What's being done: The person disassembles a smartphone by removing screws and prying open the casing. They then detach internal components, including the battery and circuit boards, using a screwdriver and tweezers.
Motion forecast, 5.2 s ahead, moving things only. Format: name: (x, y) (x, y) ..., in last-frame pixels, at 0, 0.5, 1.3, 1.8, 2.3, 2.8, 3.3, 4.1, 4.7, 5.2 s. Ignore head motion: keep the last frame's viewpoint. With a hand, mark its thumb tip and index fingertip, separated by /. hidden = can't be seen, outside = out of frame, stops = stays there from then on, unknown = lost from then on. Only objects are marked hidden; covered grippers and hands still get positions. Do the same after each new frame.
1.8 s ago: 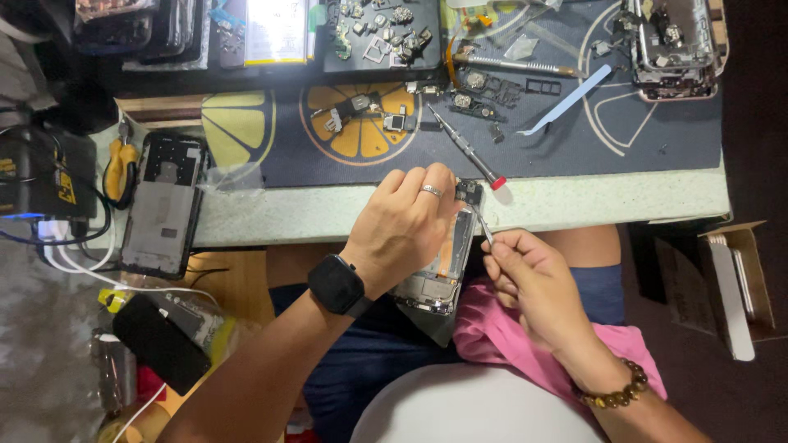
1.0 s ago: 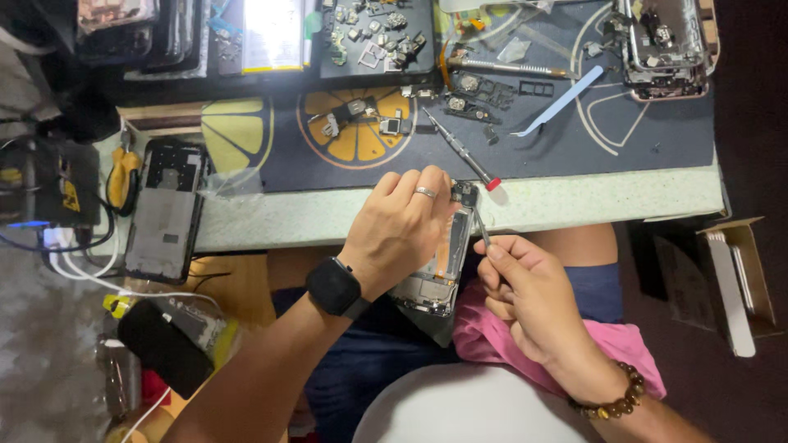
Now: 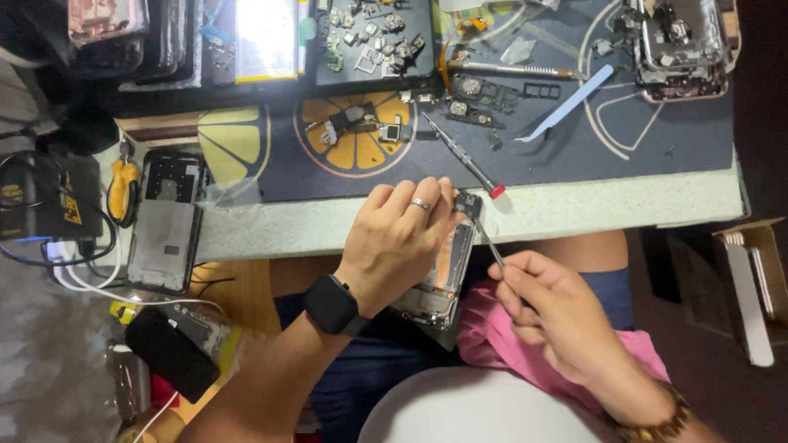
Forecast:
opened smartphone chassis: (445, 261) (454, 221) (446, 215) (444, 205) (445, 204) (440, 199) (436, 200) stops
metal tweezers: (495, 252) (500, 150) (495, 140) stops
red-capped precision screwdriver: (464, 156) (464, 156) (528, 163) (587, 162) (561, 171) (498, 166) hidden hidden hidden hidden
black phone board module: (467, 203) (458, 196) (462, 186) (460, 171) (461, 170) (454, 166) (446, 167) stops
left hand: (459, 219)/(447, 180) (488, 258)/(466, 195) (475, 240)/(469, 202) (470, 219)/(472, 185) (467, 217)/(470, 187) (464, 218)/(461, 182) (462, 216)/(456, 176) stops
right hand: (512, 272)/(497, 278) (523, 168)/(520, 145) (557, 172)/(566, 161) (601, 165)/(638, 138) (570, 179)/(597, 156) (517, 178)/(521, 154) (483, 166)/(471, 165) (464, 162)/(480, 140) (464, 152)/(476, 144) (467, 157)/(519, 139)

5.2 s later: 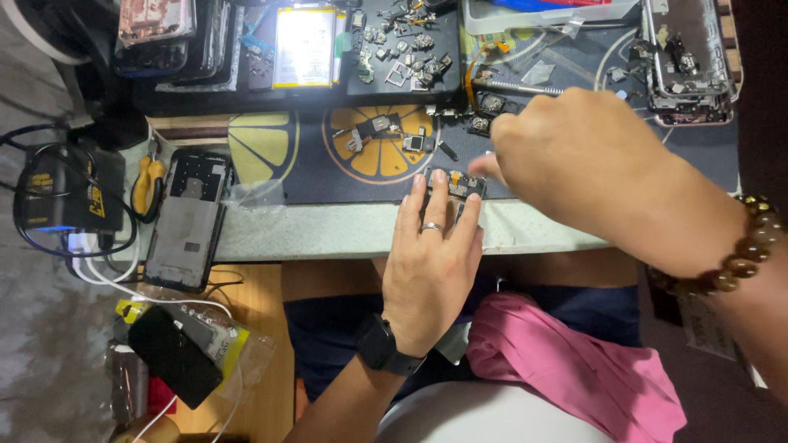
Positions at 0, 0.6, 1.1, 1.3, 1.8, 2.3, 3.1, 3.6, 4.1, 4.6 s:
opened smartphone chassis: (452, 217) (456, 213) (465, 217) (465, 212) (466, 210) (464, 209) (464, 207) (462, 212) (459, 212) (447, 227)
left hand: (475, 229)/(473, 192) (479, 235)/(467, 196) (492, 215)/(442, 160) (486, 200)/(437, 157) (481, 195)/(431, 143) (474, 192)/(432, 145) (477, 195)/(442, 161) (480, 200)/(443, 166) (481, 199)/(446, 164) (474, 206)/(440, 144)
right hand: (487, 174)/(538, 160) (481, 181)/(500, 154) (487, 181)/(470, 168) (482, 177)/(491, 169) (482, 170)/(493, 161) (478, 171)/(488, 163) (523, 193)/(523, 182) (500, 211)/(500, 195) (488, 224)/(487, 193) (490, 229)/(486, 192)

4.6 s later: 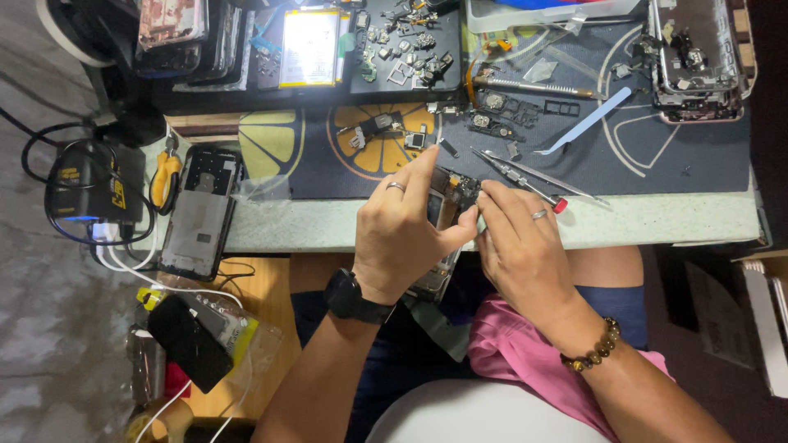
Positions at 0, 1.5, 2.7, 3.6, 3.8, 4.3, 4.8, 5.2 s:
opened smartphone chassis: (443, 228) (440, 239) stops
black phone board module: (463, 188) (438, 221) (462, 183) (451, 185) (451, 184) (450, 181) (457, 175) (456, 173)
left hand: (469, 207)/(435, 147) (447, 238)/(434, 198) (442, 177)/(440, 171) (433, 190)/(433, 177) (432, 187)/(432, 176) (429, 181)/(428, 167) (432, 174)/(432, 163) (435, 178)/(434, 167)
right hand: (487, 230)/(482, 193) (474, 219)/(473, 193) (458, 223)/(467, 200) (460, 224)/(474, 196) (461, 225)/(471, 191) (458, 222)/(478, 185) (459, 223)/(458, 198) (461, 223)/(454, 181)

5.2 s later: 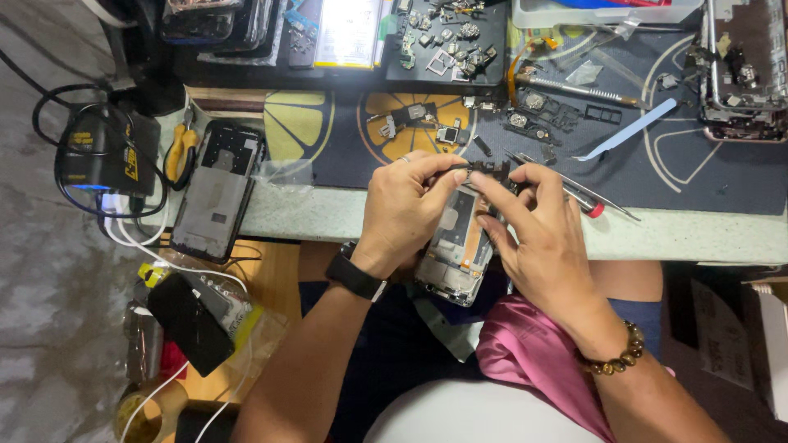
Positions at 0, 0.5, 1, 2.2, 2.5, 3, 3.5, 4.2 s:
opened smartphone chassis: (459, 240) (458, 238) (458, 237) (452, 232) (456, 229) (441, 207) (420, 199) (419, 203)
black phone board module: (485, 171) (464, 138) (472, 169) (394, 120) stops
small charging-port circuit board: hidden (488, 194) hidden (480, 190) (483, 184) (483, 202) (481, 212) (475, 213)
left hand: (460, 175)/(459, 163) (439, 155)/(444, 140) (455, 194)/(447, 184) (436, 211)/(430, 194) (442, 218)/(435, 196) (421, 256)/(436, 205) (470, 233)/(477, 191) (463, 233)/(455, 198)
right hand: (481, 223)/(480, 179) (479, 223)/(491, 184) (481, 214)/(498, 188) (494, 207)/(503, 186) (494, 211)/(501, 193) (505, 212)/(505, 194) (498, 217)/(503, 193) (476, 212)/(477, 202)

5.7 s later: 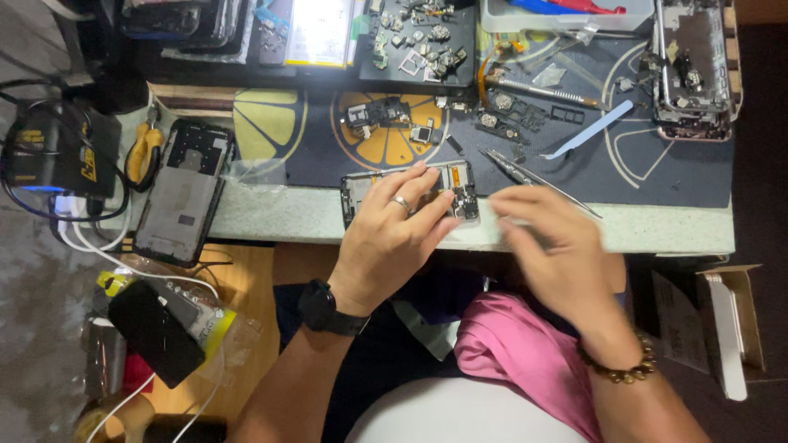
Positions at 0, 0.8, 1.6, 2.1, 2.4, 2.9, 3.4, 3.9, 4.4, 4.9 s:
light blue curved tweezers: (591, 129) (595, 136) (520, 220) (486, 218) (482, 217) (510, 235) (489, 229) (477, 234) stops
left hand: (453, 223)/(451, 193) (453, 203)/(452, 196) (450, 206)/(451, 196) stops
right hand: (506, 222)/(496, 205) (584, 161)/(578, 148) (507, 226)/(498, 204) (506, 232)/(494, 212) (499, 230)/(492, 212) (516, 245)/(517, 226) (509, 250)/(499, 232) (485, 274)/(478, 241) (466, 278)/(463, 241) (474, 277)/(470, 242)

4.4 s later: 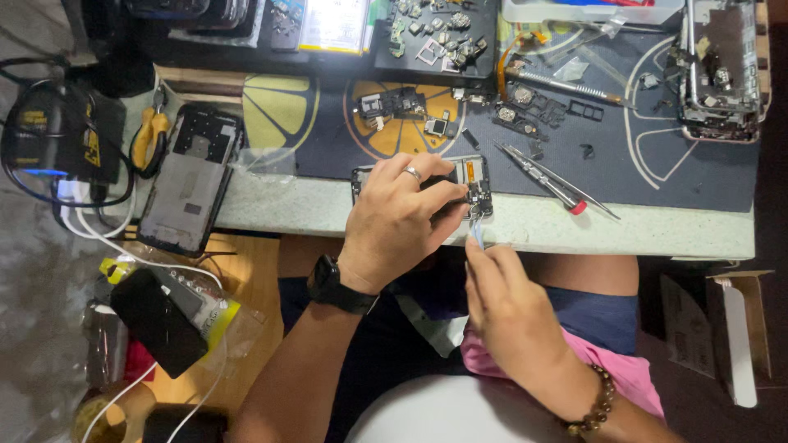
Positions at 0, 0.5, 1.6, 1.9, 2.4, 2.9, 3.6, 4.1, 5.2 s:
light blue curved tweezers: (479, 240) (483, 241) (491, 253) (505, 259) (540, 220) (532, 218) (529, 206) (529, 202) (454, 358)
left hand: (459, 209)/(457, 193) (460, 210)/(457, 194) (470, 229)/(465, 212) (471, 224)/(464, 212) (471, 226)/(464, 215) (470, 227)/(463, 214) (468, 230)/(463, 212) (469, 229)/(463, 204) (467, 235)/(460, 210)
right hand: (470, 280)/(468, 242) (479, 279)/(475, 243) (490, 269)/(498, 249) (510, 276)/(509, 251) (538, 232)/(534, 202) (523, 225)/(520, 201) (524, 216)/(514, 198) (520, 215)/(521, 197) (459, 376)/(451, 355)

